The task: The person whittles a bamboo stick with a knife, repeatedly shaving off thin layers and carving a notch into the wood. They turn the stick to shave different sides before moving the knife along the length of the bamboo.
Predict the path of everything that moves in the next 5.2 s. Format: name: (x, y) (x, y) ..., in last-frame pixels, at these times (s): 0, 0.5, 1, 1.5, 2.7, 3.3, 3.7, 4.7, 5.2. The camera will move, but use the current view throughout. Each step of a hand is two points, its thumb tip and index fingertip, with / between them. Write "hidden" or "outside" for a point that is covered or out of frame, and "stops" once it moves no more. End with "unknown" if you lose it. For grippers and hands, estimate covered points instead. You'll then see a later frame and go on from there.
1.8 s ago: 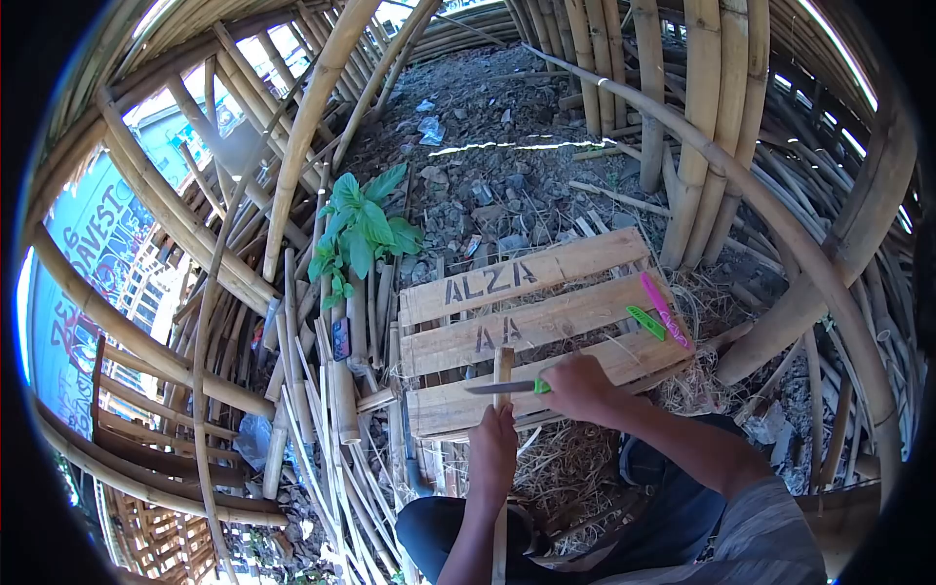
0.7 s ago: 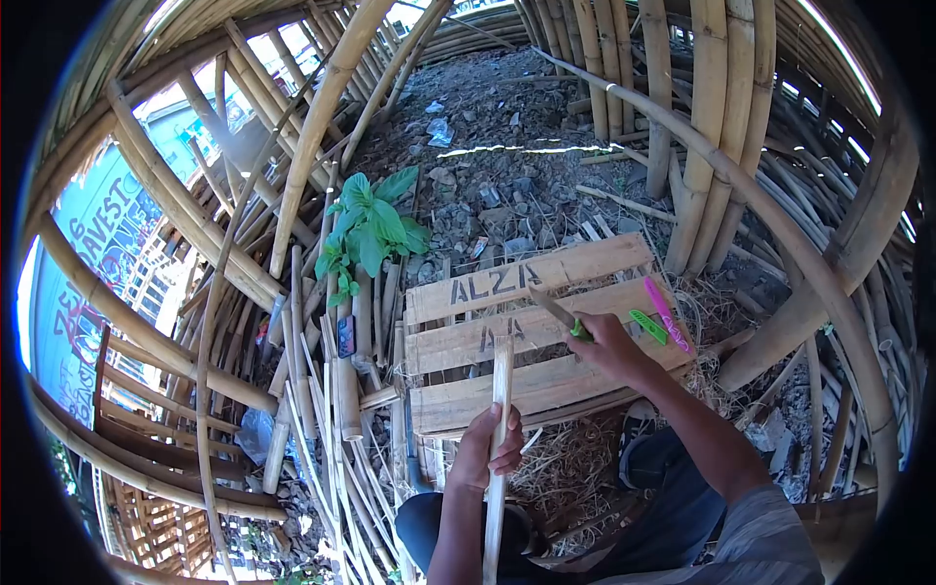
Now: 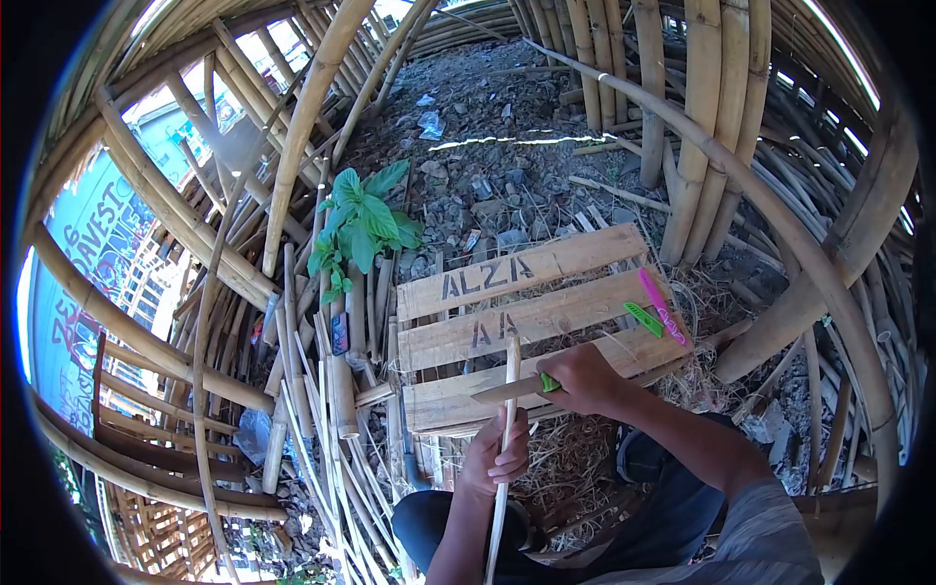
flat bamboo stick: (505, 461) (537, 479) (503, 462) (506, 462) (511, 471) (508, 468) (507, 482) (489, 432) (484, 435)
green-handled knife: (538, 383) (621, 260) (563, 325) (576, 312) (700, 397) (675, 414) (660, 396) (583, 315) (580, 309)
left hand: (497, 407)/(511, 433) (537, 436)/(543, 471) (520, 419)/(515, 432) (525, 421)/(511, 434) (537, 424)/(527, 436) (534, 425)/(521, 438) (534, 426)/(521, 439) (504, 379)/(491, 397) (499, 382)/(486, 401)
right hand: (541, 391)/(549, 381) (622, 268)/(631, 280) (553, 338)/(568, 351) (575, 295)/(533, 332) (708, 378)/(679, 366) (673, 406)/(686, 410) (673, 413)/(688, 415) (594, 282)/(530, 275) (599, 284)/(530, 291)

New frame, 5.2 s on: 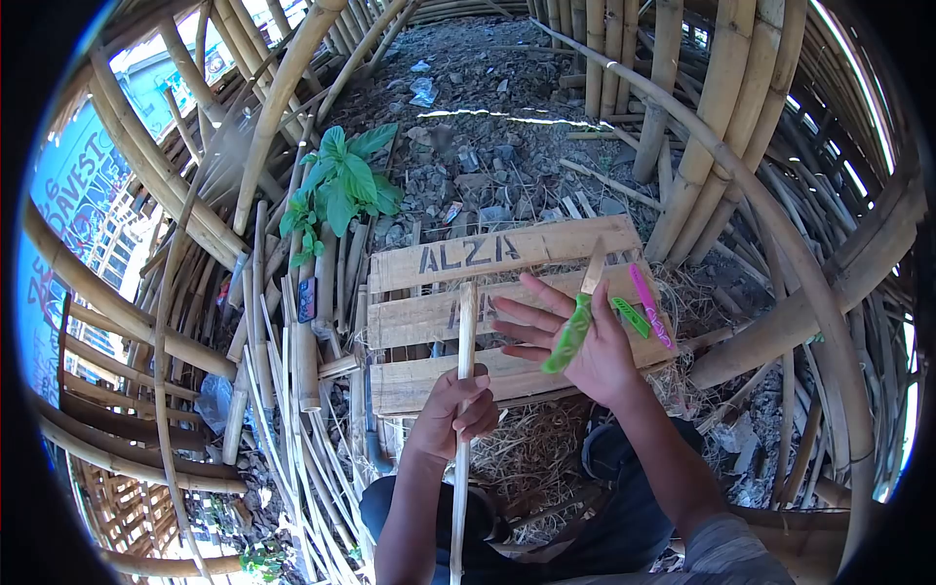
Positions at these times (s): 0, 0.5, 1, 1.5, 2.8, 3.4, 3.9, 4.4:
green-handled knife: (581, 304) (566, 308) (533, 328) (527, 344) (555, 322) (554, 326) (522, 361) (546, 335)
left hand: (482, 376)/(465, 396) (487, 376)/(470, 396) (489, 379)/(471, 396) (480, 374)/(475, 401) (479, 377)/(485, 411) (476, 376)/(480, 410) (455, 369)/(468, 414) (459, 371)/(470, 416)
right hand: (606, 279)/(526, 277) (585, 295)/(517, 311) (528, 347)/(542, 346) (526, 356)/(550, 359) (568, 308)/(573, 354) (548, 352)/(542, 377) (524, 372)/(548, 361) (553, 343)/(568, 345)

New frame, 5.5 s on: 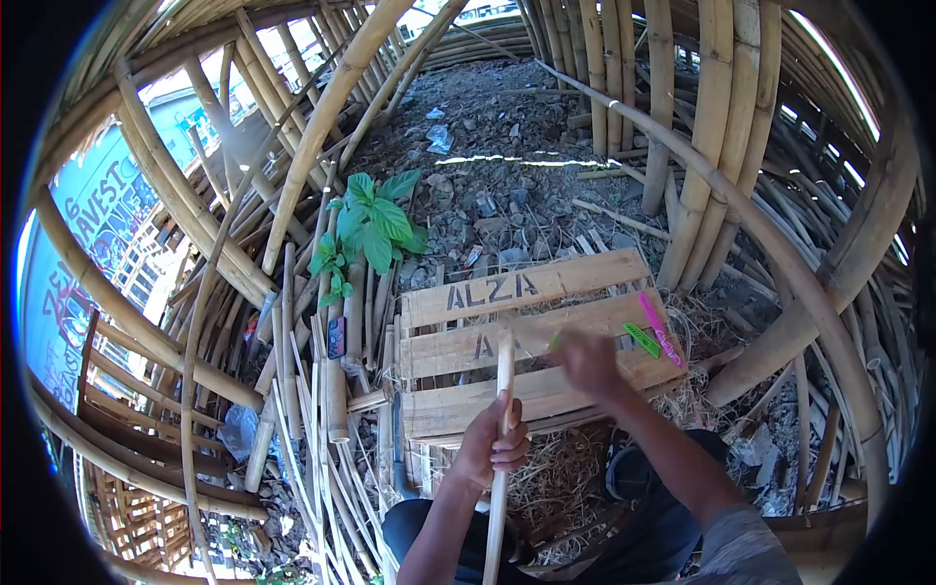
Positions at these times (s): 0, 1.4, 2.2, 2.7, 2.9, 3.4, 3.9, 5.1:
flat bamboo stick: (500, 459) (514, 460) (519, 461) (513, 458) (519, 462) (501, 455) (509, 465) (513, 464)
green-handled knife: (553, 342) (574, 319) (639, 276) (539, 404) (580, 326) (543, 402) (635, 280) (624, 310)
left hand: (498, 392)/(512, 425) (508, 410)/(521, 441) (507, 433)/(508, 481) (510, 410)/(513, 449) (520, 411)/(521, 450) (499, 404)/(506, 440) (504, 424)/(507, 470) (516, 409)/(527, 447)
right hand: (551, 346)/(566, 345) (570, 320)/(591, 334) (628, 282)/(635, 305) (540, 418)/(570, 402) (573, 338)/(600, 340) (541, 419)/(571, 405) (627, 278)/(637, 302) (620, 311)/(625, 333)

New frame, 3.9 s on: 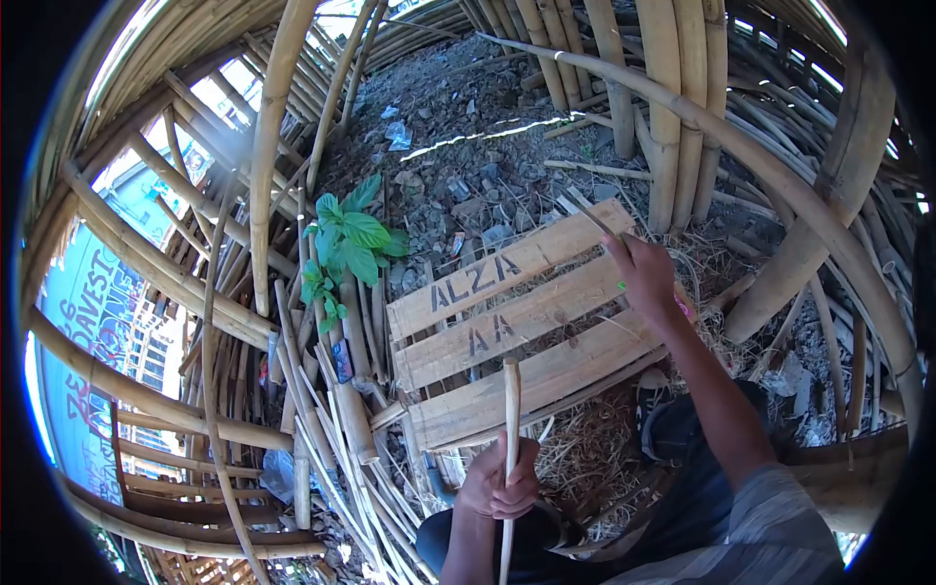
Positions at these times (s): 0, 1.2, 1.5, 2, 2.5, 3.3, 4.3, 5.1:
green-handled knife: (614, 238) (606, 277) (537, 383) (618, 236) (543, 392) (557, 364) (546, 394) (621, 246)
left hand: (497, 430)/(509, 478) (509, 410)/(529, 447) (505, 405)/(525, 442) (513, 433)/(528, 476) (503, 410)/(515, 450) (513, 409)/(531, 447) (513, 414)/(520, 453) (496, 417)/(503, 460)
right hand: (605, 238)/(623, 261) (601, 280)/(614, 301) (539, 401)/(569, 383) (608, 248)/(628, 267) (537, 404)/(576, 381) (552, 379)/(586, 362) (542, 410)/(577, 387) (622, 256)/(634, 274)

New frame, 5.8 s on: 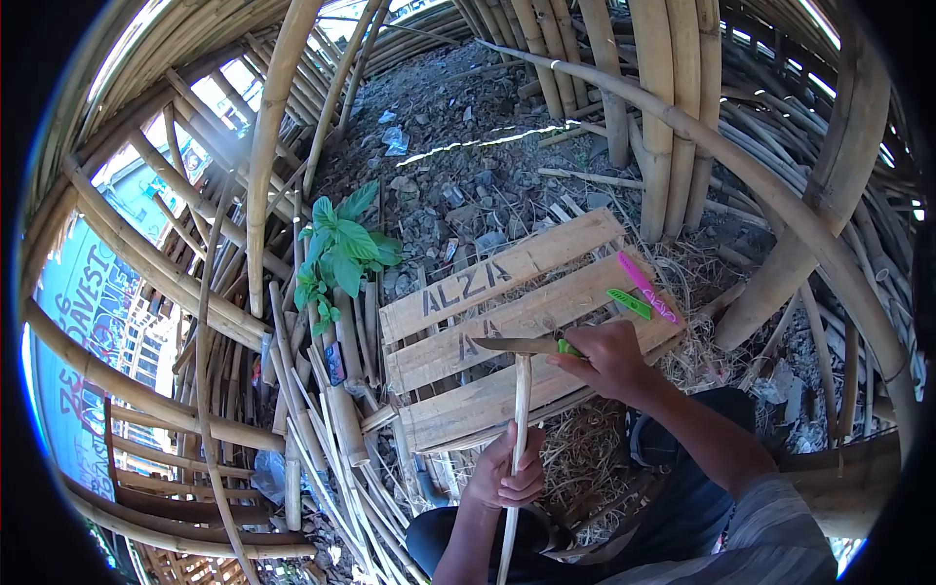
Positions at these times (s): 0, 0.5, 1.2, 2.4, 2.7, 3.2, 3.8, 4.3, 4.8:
flat bamboo stick: (518, 468) (516, 468) (499, 470) (478, 465) (494, 468) (521, 479) (528, 491) (508, 516) (331, 453)
green-handled knife: (554, 347) (540, 389) (584, 315) (579, 317) (521, 389) (621, 246) (547, 305) (560, 336) (547, 384)
left hand: (508, 421)/(517, 463) (508, 414)/(523, 453) (488, 413)/(508, 449) (459, 411)/(481, 446) (480, 413)/(502, 448) (508, 442)/(527, 482) (514, 443)/(536, 445) (497, 539)/(490, 540) (463, 448)/(444, 436)
right hand: (549, 363)/(584, 355) (539, 405)/(571, 382) (586, 322)/(603, 336) (573, 326)/(597, 335) (518, 405)/(551, 391) (625, 236)/(632, 259) (531, 356)/(551, 337) (563, 372)/(571, 334) (560, 429)/(552, 390)

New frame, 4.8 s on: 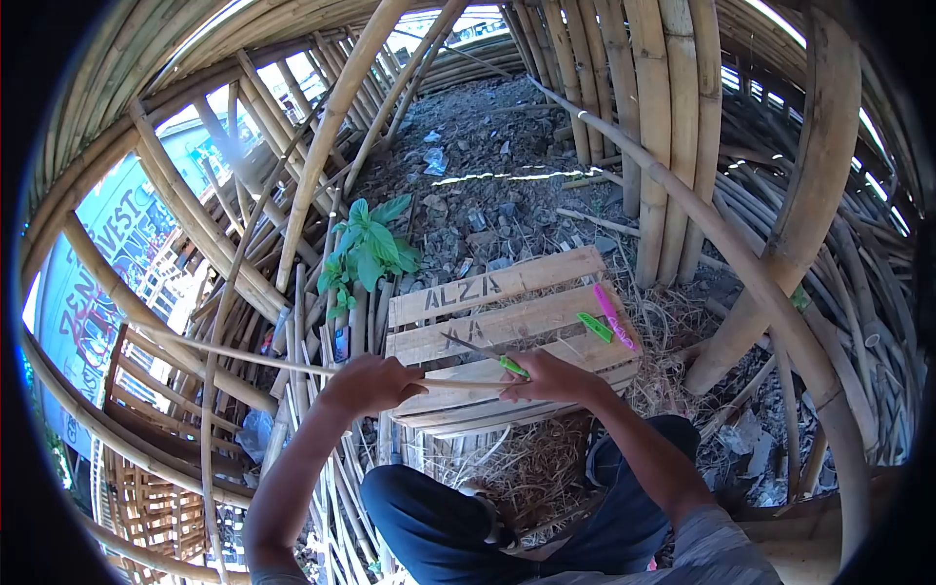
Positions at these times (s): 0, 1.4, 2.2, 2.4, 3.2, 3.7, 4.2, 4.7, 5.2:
flat bamboo stick: (328, 373) (487, 367) (474, 345) (471, 340) (466, 362) (470, 359) (481, 350) stops
green-handled knife: (500, 361) (526, 461) (487, 422) (481, 429) (505, 375) (498, 384) (493, 396) (474, 438) (466, 431)
left hand: (425, 392)/(413, 383) (505, 516)/(515, 523) (483, 458)/(487, 466) (483, 457)/(481, 460) (467, 479)/(465, 483) (468, 482)/(468, 489) (471, 481)/(471, 490) (469, 480)/(467, 491) (458, 482)/(456, 497)
right hand: (502, 398)/(505, 370) (501, 479)/(517, 486) (489, 426)/(500, 437) (483, 436)/(501, 440) (498, 383)/(524, 383) (491, 395)/(517, 397) (484, 400)/(517, 406) (474, 440)/(504, 439) (465, 440)/(493, 439)

